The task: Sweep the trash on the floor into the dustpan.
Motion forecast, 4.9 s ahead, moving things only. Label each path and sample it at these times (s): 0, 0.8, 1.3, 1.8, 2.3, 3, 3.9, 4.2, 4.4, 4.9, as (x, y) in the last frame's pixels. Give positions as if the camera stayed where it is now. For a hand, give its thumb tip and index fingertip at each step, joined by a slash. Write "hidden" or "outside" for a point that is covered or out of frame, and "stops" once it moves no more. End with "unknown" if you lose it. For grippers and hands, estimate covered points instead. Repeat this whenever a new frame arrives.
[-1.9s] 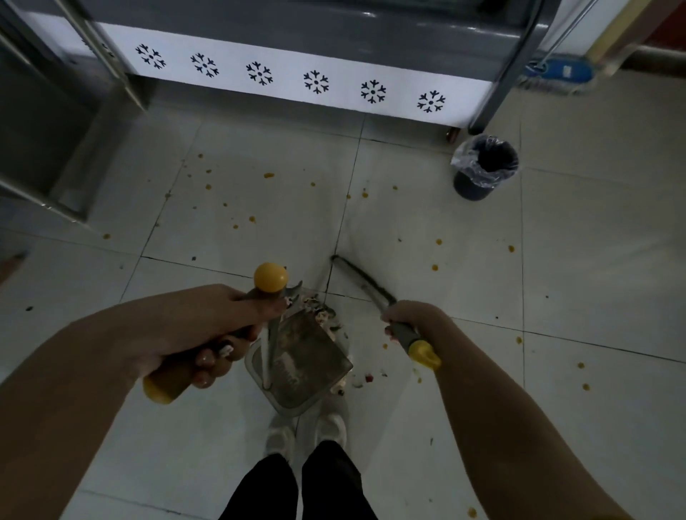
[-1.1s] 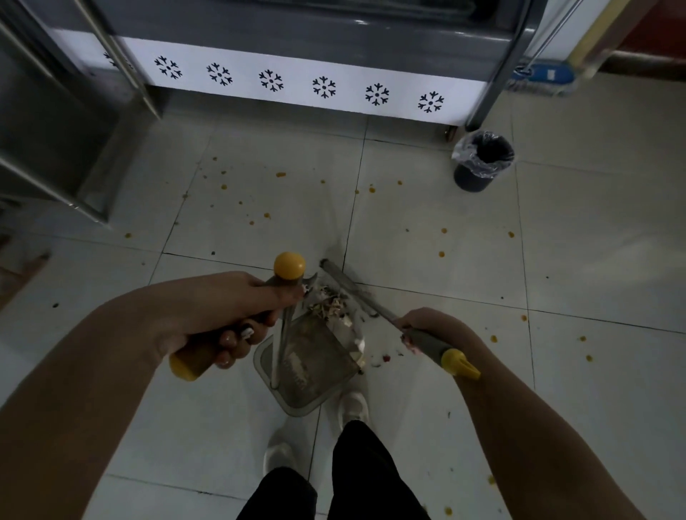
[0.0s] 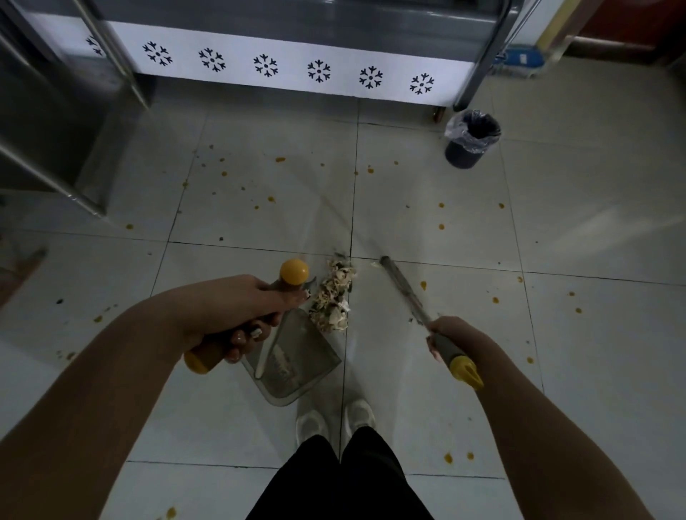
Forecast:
gray long-handled dustpan: (285, 356) (293, 367) (371, 377) (397, 411) (389, 337) (379, 310) (381, 332) (380, 344) (381, 351) (375, 361)
gray broom with yellow tip: (422, 317) (407, 281) (420, 259) (427, 259) (405, 233) (390, 240) (380, 300) (380, 300) (379, 289) (374, 316)
pile of food and paper scraps: (333, 296) (333, 296) (333, 296) (333, 296) (333, 296) (333, 296) (343, 340) (340, 356) (338, 362) (338, 362)
left hand: (311, 300)/(271, 322) (311, 291)/(273, 316) (372, 304)/(343, 347) (376, 337)/(360, 378) (359, 276)/(354, 311) (353, 264)/(348, 282) (353, 282)/(349, 305) (353, 293)/(347, 318) (351, 304)/(345, 327) (344, 315)/(341, 338)
right hand: (429, 330)/(430, 334) (420, 282)/(426, 288) (434, 265)/(439, 261) (441, 270)/(443, 271) (421, 244)/(424, 242) (399, 246)/(401, 252) (385, 301)/(395, 300) (385, 300)/(397, 297) (387, 285)/(395, 282) (385, 313)/(391, 310)

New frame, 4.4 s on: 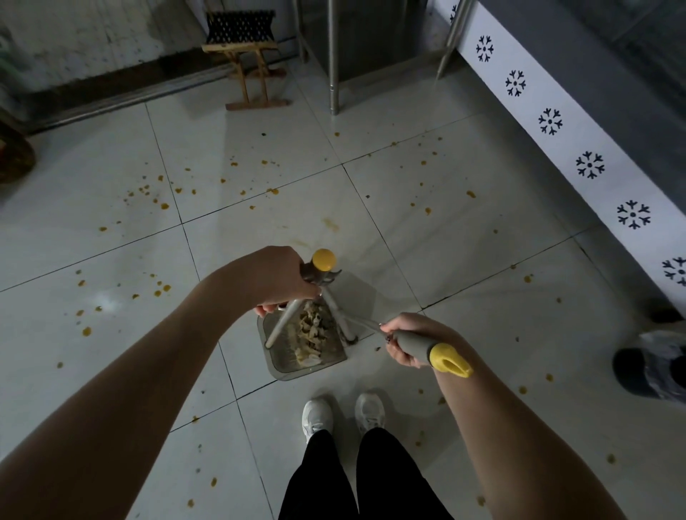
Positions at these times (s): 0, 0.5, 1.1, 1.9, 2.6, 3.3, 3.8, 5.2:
gray long-handled dustpan: (289, 339) (277, 336) (264, 339) (249, 347) (267, 348) (292, 337) (284, 337) (254, 357)
gray broom with yellow tip: (371, 326) (343, 334) (338, 335) (329, 335) (412, 343) (411, 352) (400, 331) (334, 351)
pile of food and paper scraps: (310, 335) (310, 335) (310, 335) (310, 335) (303, 338) (312, 333) (292, 343) (292, 343)
left hand: (316, 289)/(295, 296) (302, 288)/(282, 296) (291, 294)/(274, 303) (279, 298)/(258, 310) (303, 312)/(279, 316) (308, 292)/(288, 300) (302, 298)/(280, 304) (275, 307)/(255, 316)
right hand: (380, 332)/(386, 337) (351, 344)/(356, 348) (343, 342)/(347, 344) (332, 340)/(339, 343) (423, 358)/(424, 362) (416, 362)/(418, 369) (406, 344)/(411, 352) (344, 358)/(350, 363)

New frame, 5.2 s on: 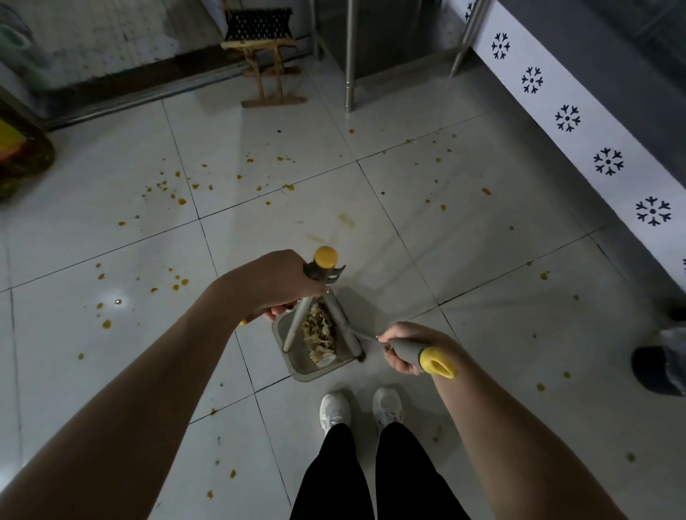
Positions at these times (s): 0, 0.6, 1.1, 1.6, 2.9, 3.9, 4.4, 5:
gray long-handled dustpan: (304, 337) (286, 378) (284, 465) outside (221, 476) (225, 465) (231, 465) (230, 473)
gray broom with yellow tip: (370, 338) (386, 341) (373, 389) (361, 409) (367, 391) (377, 389) (336, 412) (362, 392)
pile of food and paper scraps: (320, 335) (306, 365) (304, 425) (267, 471) (264, 419) (269, 415) stops
left hand: (323, 288)/(304, 296) (278, 335)/(265, 349) (254, 435)/(242, 459) (185, 509)/outside (203, 446)/(196, 459) (207, 415)/(190, 441) (225, 412)/(210, 434) (215, 419)/(196, 445)
right hand: (379, 344)/(386, 349) (395, 344)/(405, 352) (388, 392)/(401, 405) (376, 412)/(379, 425) (382, 402)/(391, 410) (393, 405)/(402, 418) (350, 424)/(358, 434) (371, 398)/(380, 410)

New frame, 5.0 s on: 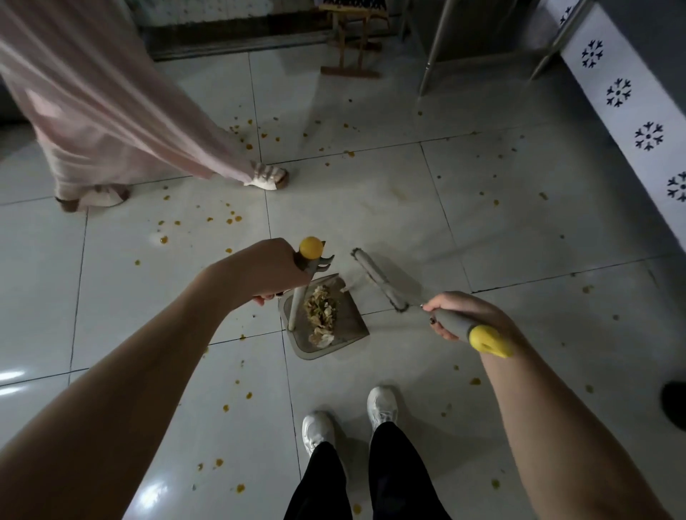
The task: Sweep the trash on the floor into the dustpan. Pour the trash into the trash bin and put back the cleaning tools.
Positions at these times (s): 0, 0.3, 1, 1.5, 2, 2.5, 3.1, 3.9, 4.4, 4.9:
gray long-handled dustpan: (311, 315) (312, 316) (306, 321) (300, 324) (298, 323) (294, 330) (284, 390) outside outside outside
gray broom with yellow tip: (417, 305) (393, 326) (411, 325) (423, 322) (424, 315) (406, 322) (431, 359) (566, 483) outside hidden
pile of food and paper scraps: (320, 314) (320, 314) (320, 314) (320, 314) (320, 314) (320, 314) (312, 367) (382, 435) outside outside
left hand: (306, 270)/(290, 283) (303, 269)/(287, 283) (297, 275)/(281, 290) (288, 281)/(270, 294) (289, 277)/(271, 292) (280, 290)/(262, 303) (250, 314)/(238, 325) (432, 440)/(405, 426) outside unknown
right hand: (423, 312)/(431, 322) (404, 330)/(415, 336) (422, 326)/(435, 335) (433, 324)/(447, 335) (436, 318)/(449, 330) (409, 335)/(413, 340) (442, 372)/(442, 375) (607, 456)/(608, 479) unknown

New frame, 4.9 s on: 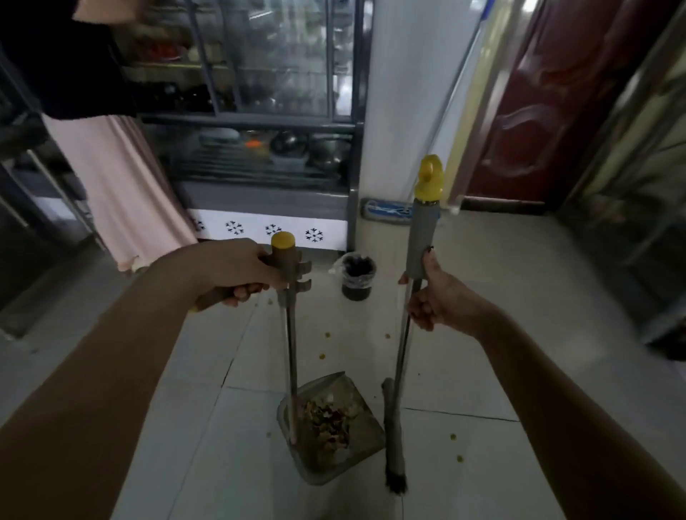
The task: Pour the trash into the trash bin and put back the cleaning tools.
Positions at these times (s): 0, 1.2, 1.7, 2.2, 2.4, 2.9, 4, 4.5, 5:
gray long-handled dustpan: (318, 420) (529, 258) (516, 202) (493, 146) (491, 139) (495, 124) (448, 108) (445, 105) (443, 111)
gray broom with yellow tip: (407, 327) (592, 217) (569, 171) (528, 130) (516, 122) (495, 109) (426, 123) (409, 130) (397, 136)
pile of food and paper scraps: (329, 426) (508, 285) (504, 228) (483, 174) (479, 166) (486, 147) (441, 131) (440, 126) (440, 133)
left hand: (284, 286)/(265, 287) (514, 150)/(504, 146) (508, 116)/(499, 115) (493, 90)/(485, 87) (488, 87)/(480, 85) (472, 89)/(469, 86) (432, 99)/(431, 97) (429, 103)/(429, 99) (428, 109)/(429, 108)
right hand: (422, 252)/(396, 286) (630, 151)/(585, 190) (596, 111)/(565, 144) (538, 90)/(528, 111) (523, 84)/(516, 103) (489, 80)/(487, 94) (411, 106)/(413, 113) (391, 118)/(396, 123) (381, 122)/(386, 128)

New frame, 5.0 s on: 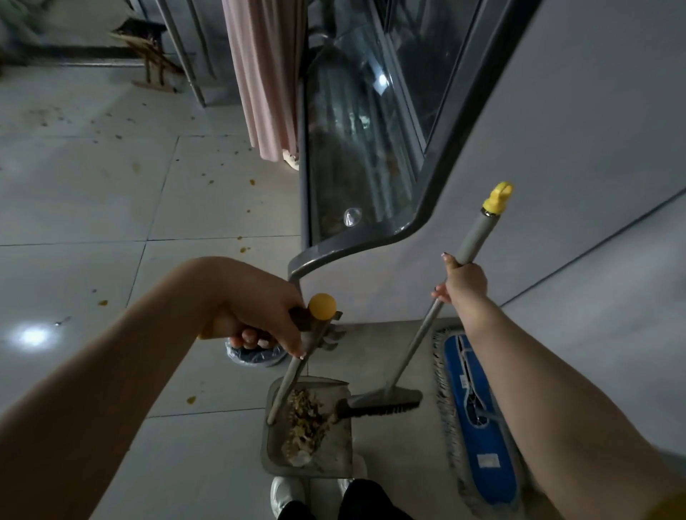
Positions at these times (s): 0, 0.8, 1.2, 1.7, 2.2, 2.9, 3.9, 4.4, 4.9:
gray long-handled dustpan: (300, 420) (284, 385) (298, 361) (306, 355) (304, 387) (239, 490) outside outside outside
gray broom with yellow tip: (433, 311) (395, 311) (385, 294) (384, 290) (384, 299) (349, 390) (306, 448) (314, 433) (306, 438)
pile of food and paper scraps: (305, 427) (292, 388) (304, 365) (314, 357) (311, 389) (249, 494) outside outside outside
left hand: (299, 350)/(286, 348) (288, 340)/(276, 336) (299, 331)/(290, 324) (303, 332)/(296, 327) (288, 356)/(272, 351) (238, 436)/(227, 438) (250, 484)/(236, 490) (227, 496)/(211, 500) (210, 508)/(197, 514)
right hand: (443, 253)/(445, 275) (395, 277)/(404, 295) (385, 254)/(392, 271) (383, 252)/(390, 262) (382, 269)/(387, 273) (339, 367)/(346, 372) (308, 408)/(316, 425) (320, 399)/(335, 416) (304, 413)/(315, 411)

